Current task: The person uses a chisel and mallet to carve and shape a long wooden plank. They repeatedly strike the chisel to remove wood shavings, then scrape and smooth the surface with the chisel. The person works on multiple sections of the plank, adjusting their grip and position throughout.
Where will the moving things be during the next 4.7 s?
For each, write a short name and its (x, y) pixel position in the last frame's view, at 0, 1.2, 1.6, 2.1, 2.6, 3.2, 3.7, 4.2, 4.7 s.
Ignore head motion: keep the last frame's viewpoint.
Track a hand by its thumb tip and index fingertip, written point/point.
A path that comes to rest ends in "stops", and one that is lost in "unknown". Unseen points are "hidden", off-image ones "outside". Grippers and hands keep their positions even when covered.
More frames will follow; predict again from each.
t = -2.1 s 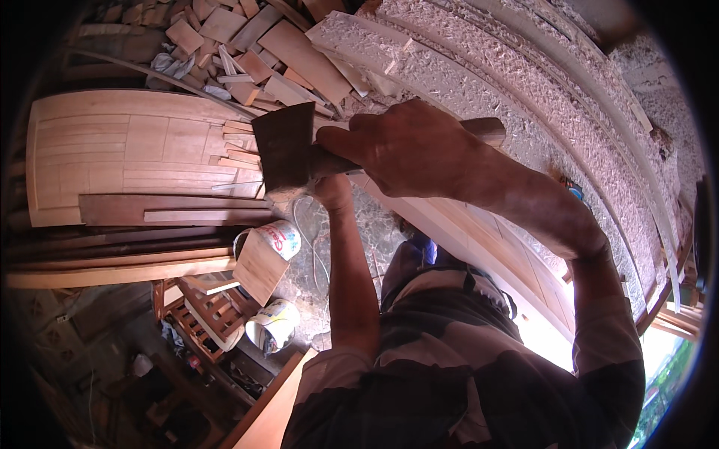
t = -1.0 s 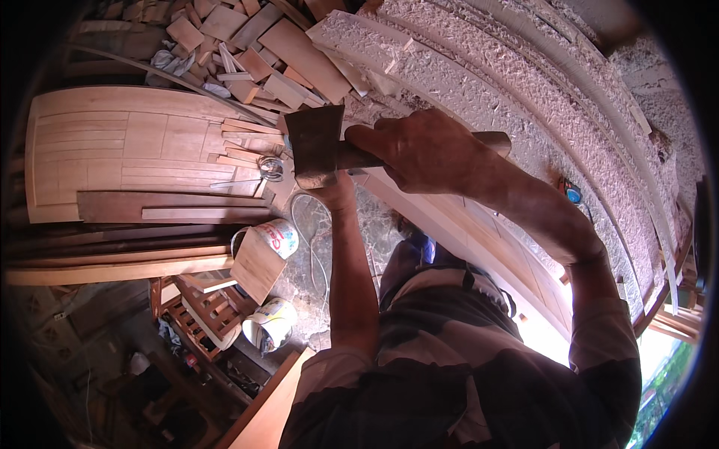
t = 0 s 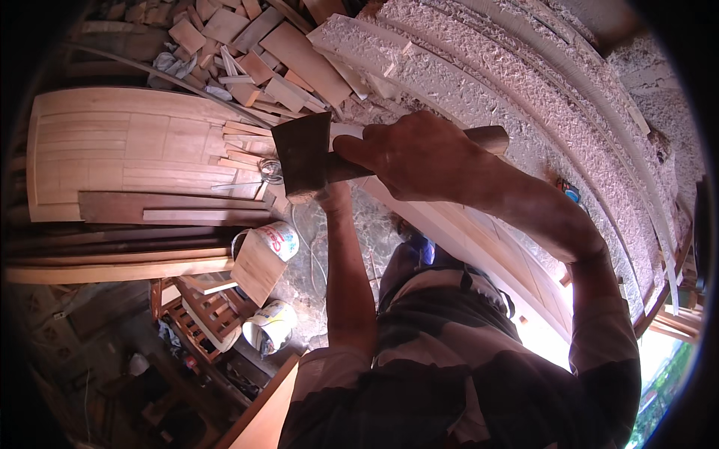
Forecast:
hatchet with wooden handle: (351, 157) (471, 190) (488, 197) (515, 171) (518, 171) (461, 205) (402, 245) (386, 263) (342, 262)
chisel with purple handle: hidden (335, 194) (350, 175) (357, 115) (355, 104) (347, 59) (352, 62) (316, 61) (321, 48)
light wooden panel door: (467, 233) (451, 203) (460, 180) (476, 156) (491, 169) (488, 164) (474, 144) (490, 163) (464, 129)
left hand: (336, 157)/(320, 150) (359, 174)/(349, 154) (384, 159)/(381, 135) (388, 128)/(407, 108) (386, 119)/(407, 105) (364, 90)/(375, 80) (370, 91)/(379, 82) (343, 75)/(348, 58) (332, 76)/(339, 62)
right hand: (382, 165)/(351, 147) (473, 208)/(477, 189) (486, 212)/(495, 197) (509, 186)/(519, 175) (512, 176)/(522, 171) (452, 193)/(466, 200) (397, 233)/(401, 241) (388, 251)/(389, 257) (344, 252)/(342, 258)

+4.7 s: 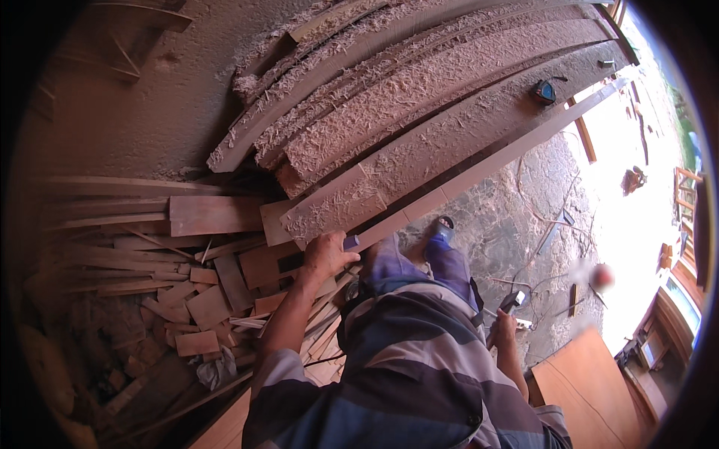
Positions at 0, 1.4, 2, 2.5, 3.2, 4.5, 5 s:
hatchet with wooden handle: (504, 314) (443, 324) (441, 322) (440, 329) (432, 325) (435, 324) (439, 324)
chisel with purple handle: (319, 253) (315, 236) (320, 225) (433, 260) (455, 244) (453, 234) (454, 234)
light wooden panel door: (483, 171) (494, 176) (506, 182) (529, 224) stops
left hand: (356, 257)/(342, 242) (347, 252)/(336, 236) (344, 242)/(335, 226) (447, 290)/(444, 279) (469, 276)/(461, 263) (468, 262)/(461, 251) (468, 261)/(462, 251)
right hand: (498, 309)/(501, 312) (439, 316)/(442, 318) (448, 315)/(442, 314) (451, 330)/(449, 319) (443, 323)/(442, 314) (446, 321)/(443, 312) unknown

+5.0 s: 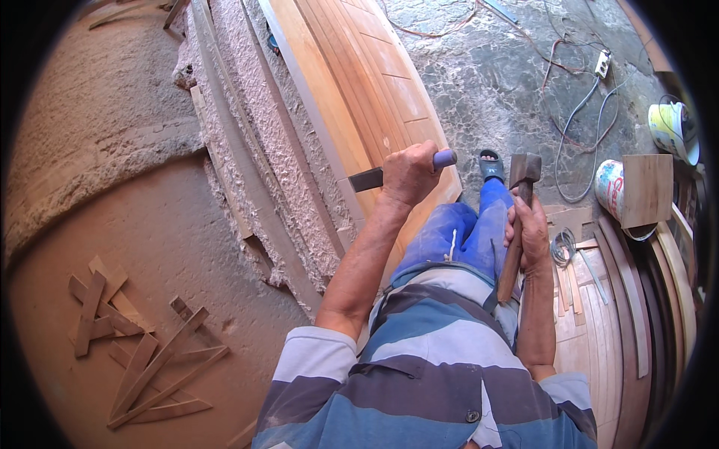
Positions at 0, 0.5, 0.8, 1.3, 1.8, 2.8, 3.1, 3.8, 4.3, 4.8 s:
hatchet with wooden handle: (522, 212) (521, 208) (510, 206) (483, 206) (479, 205) (500, 214) (500, 211) (493, 213) (483, 213) (490, 216)

